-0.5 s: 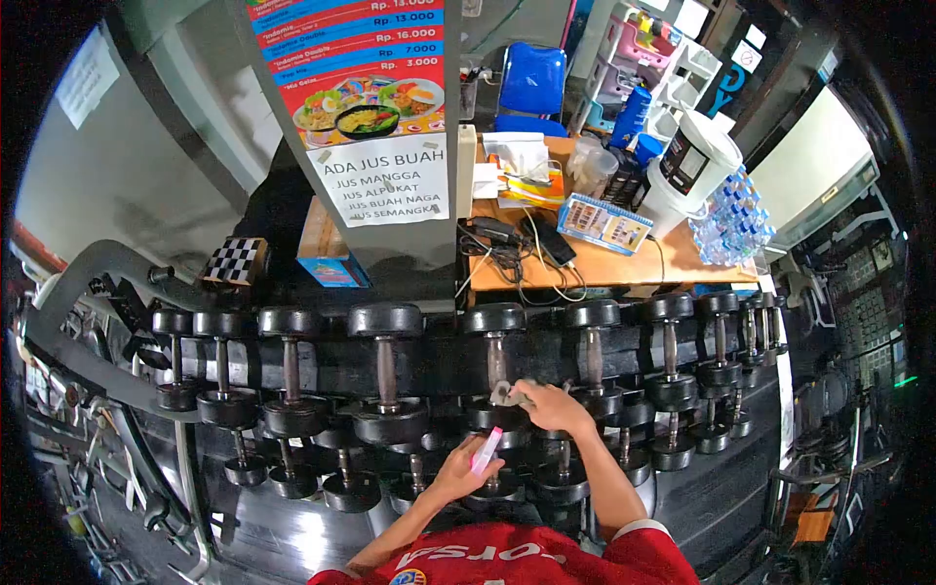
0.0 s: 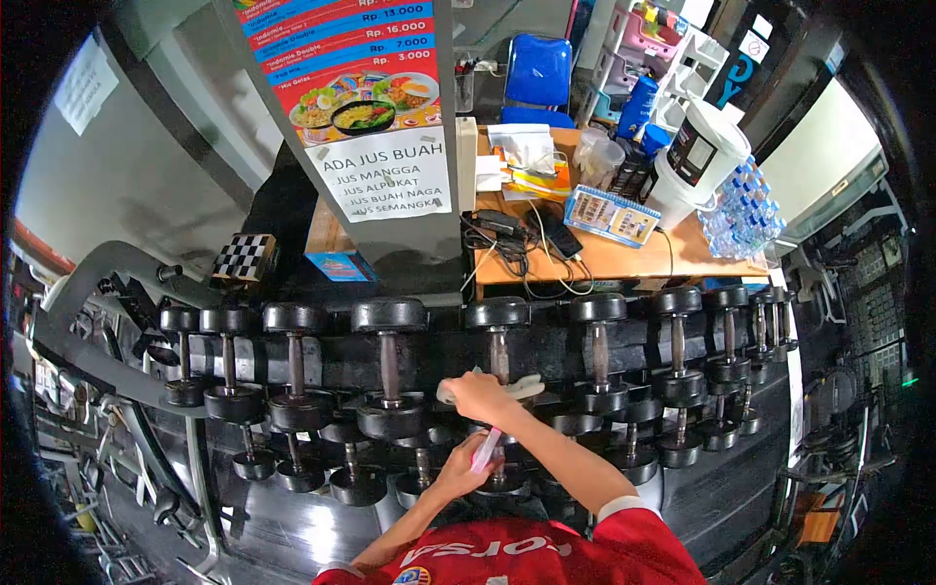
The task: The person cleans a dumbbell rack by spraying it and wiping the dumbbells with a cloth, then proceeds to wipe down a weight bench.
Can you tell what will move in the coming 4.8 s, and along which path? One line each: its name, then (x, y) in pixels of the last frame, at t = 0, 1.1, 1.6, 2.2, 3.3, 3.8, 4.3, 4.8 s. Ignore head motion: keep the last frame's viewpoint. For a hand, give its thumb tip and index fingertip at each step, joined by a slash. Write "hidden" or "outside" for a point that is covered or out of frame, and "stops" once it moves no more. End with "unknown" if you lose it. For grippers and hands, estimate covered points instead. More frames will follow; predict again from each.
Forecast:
pink spray bottle: (486, 450) (451, 463) (443, 475) (436, 487) (444, 470) (426, 474) (434, 498) (424, 549)
gray-beige cleaning cloth: (494, 390) (533, 414) (507, 410) (469, 410) (538, 400) (445, 422) (534, 406) (532, 471)
left hand: (500, 461)/(496, 438) (475, 461)/(466, 443) (462, 471)/(454, 443) (454, 481)/(444, 460) (463, 466)/(454, 437) (447, 469)/(435, 444) (453, 495)/(448, 482) (445, 547)/(434, 532)
right hand: (463, 398)/(448, 388) (558, 407)/(566, 381) (519, 420)/(519, 399) (485, 426)/(469, 412) (539, 408)/(545, 389) (451, 428)/(450, 420) (536, 419)/(540, 402) (553, 471)/(537, 461)

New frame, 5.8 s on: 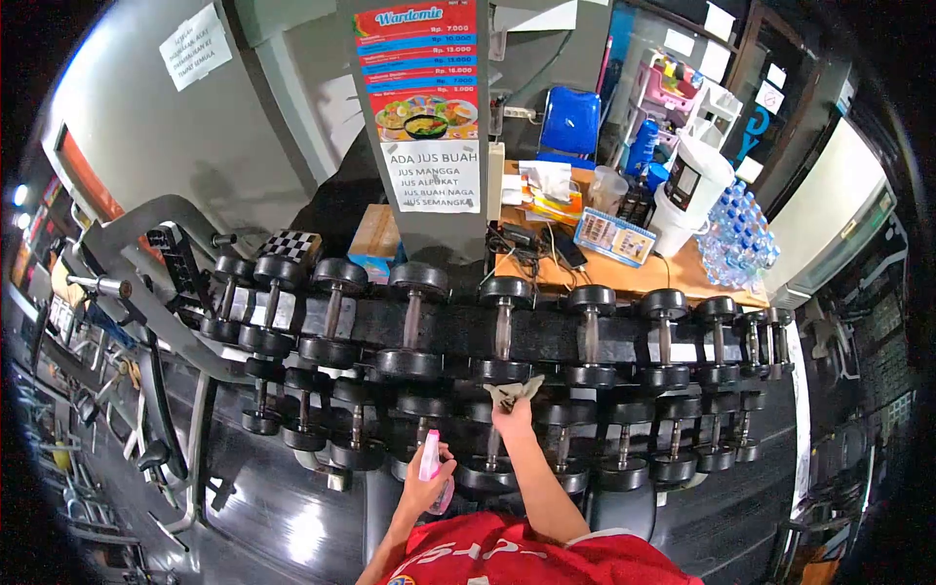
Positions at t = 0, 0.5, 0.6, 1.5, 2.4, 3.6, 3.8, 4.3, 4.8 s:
pink spray bottle: (433, 467) (426, 446) (423, 441) (411, 439) (416, 453) (454, 454) (476, 449) (475, 458) (477, 479)
gray-beige cleaning cloth: (512, 392) (496, 392) (495, 393) (520, 394) (518, 387) (541, 464) (549, 464) (484, 412) (481, 413)
left hand: (454, 463)/(447, 447) (446, 444)/(435, 426) (444, 442)/(432, 421) (428, 452)/(425, 431) (434, 464)/(431, 444) (474, 449)/(465, 448) (491, 443)/(482, 445) (491, 452)/(485, 451) (492, 478)/(486, 474)
right hand: (516, 388)/(512, 380) (499, 387)/(494, 379) (501, 387)/(494, 380) (531, 390)/(520, 378) (525, 400)/(537, 382) (550, 462)/(538, 457) (564, 459)/(549, 453) (502, 423)/(489, 407) (501, 421)/(490, 405)

